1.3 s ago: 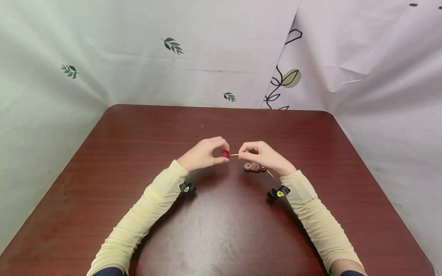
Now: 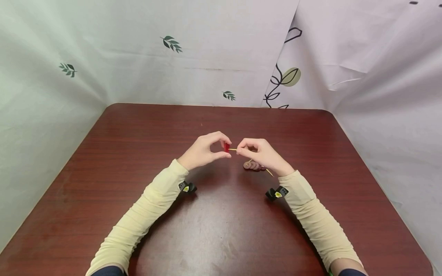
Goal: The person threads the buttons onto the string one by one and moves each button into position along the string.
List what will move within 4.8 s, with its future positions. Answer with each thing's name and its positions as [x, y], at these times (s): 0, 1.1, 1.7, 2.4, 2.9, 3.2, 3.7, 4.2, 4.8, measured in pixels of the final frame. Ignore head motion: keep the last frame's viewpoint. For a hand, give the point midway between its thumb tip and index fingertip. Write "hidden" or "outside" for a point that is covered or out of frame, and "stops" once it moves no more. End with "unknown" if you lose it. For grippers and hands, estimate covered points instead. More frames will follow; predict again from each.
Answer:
red button: [227, 148] [227, 149] [228, 150] [230, 153] [233, 153] [232, 155] [235, 154] [233, 158] [239, 153]

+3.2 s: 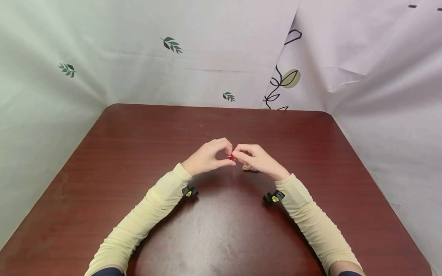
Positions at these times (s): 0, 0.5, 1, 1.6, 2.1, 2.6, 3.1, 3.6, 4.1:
red button: [232, 156] [235, 155] [233, 159] [238, 155] [240, 156] [240, 163] [242, 166] stops
yellow string with threaded buttons: [247, 167] [246, 166] [246, 166] [248, 165] [248, 164] [237, 159] stops
left hand: [229, 161] [230, 158] [228, 156] [224, 150] [221, 146] [219, 147] [216, 146] [212, 148] [200, 148]
right hand: [232, 159] [234, 158] [232, 158] [238, 154] [239, 155] [240, 163] [242, 166] [244, 166] [264, 171]

